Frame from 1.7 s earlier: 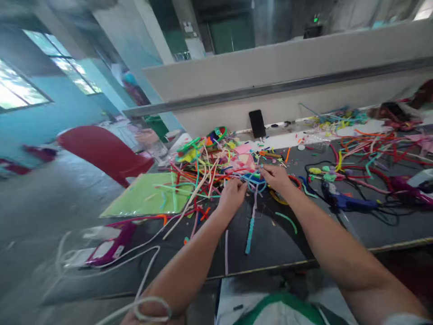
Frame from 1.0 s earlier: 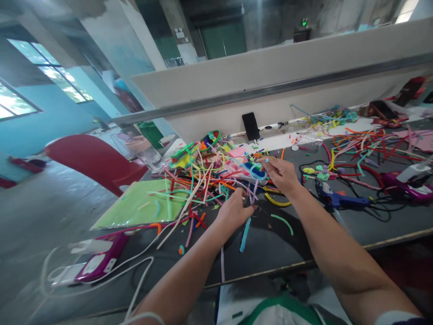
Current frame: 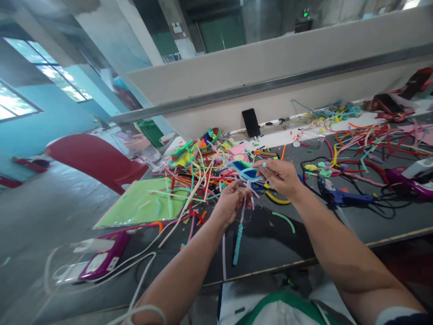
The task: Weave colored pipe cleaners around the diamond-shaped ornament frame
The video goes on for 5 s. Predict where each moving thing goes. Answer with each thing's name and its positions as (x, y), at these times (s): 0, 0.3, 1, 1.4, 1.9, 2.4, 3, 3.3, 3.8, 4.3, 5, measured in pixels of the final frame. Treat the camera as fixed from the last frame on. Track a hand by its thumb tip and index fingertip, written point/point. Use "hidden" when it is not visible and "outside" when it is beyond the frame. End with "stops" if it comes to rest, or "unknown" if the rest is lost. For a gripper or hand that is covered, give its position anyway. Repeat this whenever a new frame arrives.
diamond-shaped pipe cleaner ornament: (246, 172) (248, 172) (251, 175) (251, 175) (258, 179) (251, 175) (246, 173) (248, 173) (243, 172) (240, 173) (240, 172)
left hand: (252, 190)/(248, 185) (251, 188)/(250, 183) (252, 188)/(250, 191) (253, 189)/(251, 191) (257, 192)/(257, 193) (252, 190)/(254, 190) (248, 187)/(251, 189) (251, 190)/(254, 193) (248, 188)/(251, 188) stops
right hand: (262, 170)/(252, 169) (263, 167)/(256, 170) (264, 165)/(259, 171) (265, 164)/(261, 169) (269, 158)/(260, 163) (268, 157)/(263, 146) (252, 184)/(248, 160) (252, 183)/(251, 163) (249, 177)/(252, 179) (243, 181)/(245, 180) (244, 179)/(244, 174)

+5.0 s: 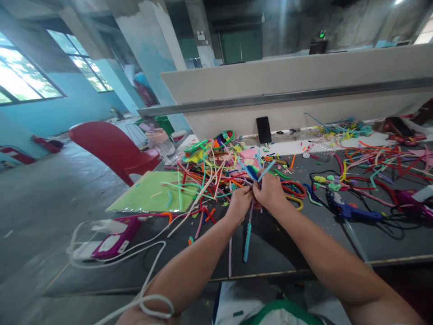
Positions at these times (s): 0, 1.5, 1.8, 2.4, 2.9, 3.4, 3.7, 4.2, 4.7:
left hand: (260, 189)/(262, 189) (252, 183)/(256, 188) (254, 182)/(258, 187) (254, 188)/(255, 180) (257, 187)/(258, 184) (255, 191)/(256, 188) stops
right hand: (257, 182)/(257, 177) (259, 181)/(258, 177) (264, 177)/(264, 178) (264, 180)/(265, 181) (261, 184)/(261, 184) (260, 187)/(260, 187) stops

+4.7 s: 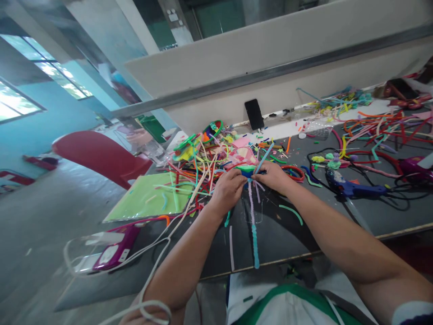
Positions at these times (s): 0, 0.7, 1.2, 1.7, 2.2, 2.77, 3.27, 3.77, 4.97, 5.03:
diamond-shaped pipe cleaner ornament: (247, 172) (247, 173) (248, 175) (250, 179) (255, 180) (247, 180) (241, 177) (242, 172) (251, 151) (252, 151)
left hand: (246, 182)/(248, 181) (242, 188)/(247, 190) (244, 188)/(250, 186) (242, 189)/(251, 185) (268, 172)/(270, 169) (249, 173)/(244, 176) (232, 183)/(229, 190) (224, 174)/(224, 186) (255, 164)/(251, 168) (254, 164)/(250, 168)
right hand: (253, 177)/(252, 176) (256, 179)/(255, 179) (255, 177)/(260, 176) (250, 189)/(247, 187) (248, 192)/(245, 190) (250, 186)/(248, 184) (255, 177)/(257, 180) (255, 173)/(258, 178) (265, 160)/(264, 160) (265, 160)/(264, 160)

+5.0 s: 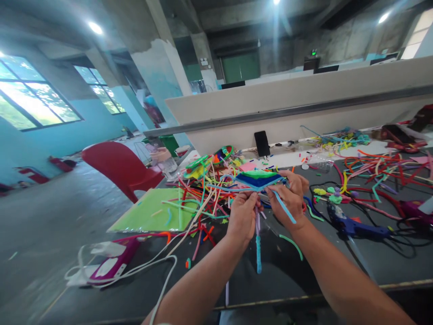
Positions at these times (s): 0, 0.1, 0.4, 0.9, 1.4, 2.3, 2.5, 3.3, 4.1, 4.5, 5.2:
diamond-shaped pipe cleaner ornament: (258, 181) (258, 181) (257, 181) (255, 181) (254, 180) (241, 177) (249, 178) (254, 179) (252, 181) (252, 183) (247, 188)
left hand: (260, 193)/(256, 195) (260, 193)/(255, 195) (260, 191)/(256, 196) (258, 190)/(254, 197) (260, 187)/(257, 194) (247, 182)/(244, 192) (254, 184)/(249, 191) (257, 184)/(256, 191) (259, 190)/(256, 195) (260, 190)/(259, 195) (260, 190)/(262, 195)
right hand: (269, 189)/(269, 190) (269, 189)/(268, 190) (268, 189)/(269, 190) (269, 186)/(272, 192) (269, 185)/(272, 188) (277, 174)/(272, 171) (276, 182)/(275, 172) (274, 184)/(271, 182) (276, 180)/(276, 178) (275, 180)/(276, 179) (271, 181)/(272, 181)

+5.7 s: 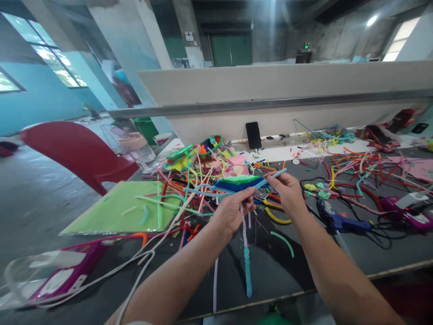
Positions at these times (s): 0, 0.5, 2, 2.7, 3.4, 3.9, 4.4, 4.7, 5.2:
right hand: (267, 178)/(267, 178) (267, 177)/(274, 189) (265, 179)/(269, 187) (261, 183)/(259, 179) (260, 185)/(259, 185) (260, 186)/(262, 193) (258, 192)/(253, 187) (260, 188)/(258, 186) (260, 186)/(261, 188)

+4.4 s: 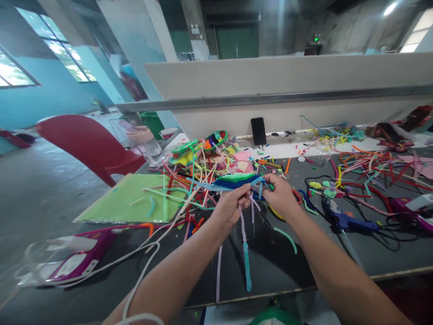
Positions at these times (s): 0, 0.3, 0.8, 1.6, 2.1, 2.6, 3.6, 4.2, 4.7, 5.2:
diamond-shaped pipe cleaner ornament: (237, 182) (239, 182) (238, 184) (240, 185) (239, 184) (239, 184) (247, 181) (264, 188) (274, 206) (274, 204)
left hand: (253, 185)/(251, 190) (254, 185)/(252, 190) (255, 187)/(253, 192) (256, 188)/(253, 193) (255, 188)/(251, 193) (254, 187)/(252, 192) (250, 184)/(254, 184) (267, 196)/(268, 192) (279, 218)/(280, 216) (271, 207)/(272, 205)
right hand: (262, 188)/(258, 183) (265, 184)/(263, 182) (265, 182)/(266, 184) (265, 182)/(266, 184) (265, 178)/(265, 186) (267, 179)/(266, 184) (270, 176)/(272, 180) (290, 162)/(272, 179) (276, 208)/(267, 201) (270, 200)/(270, 195)

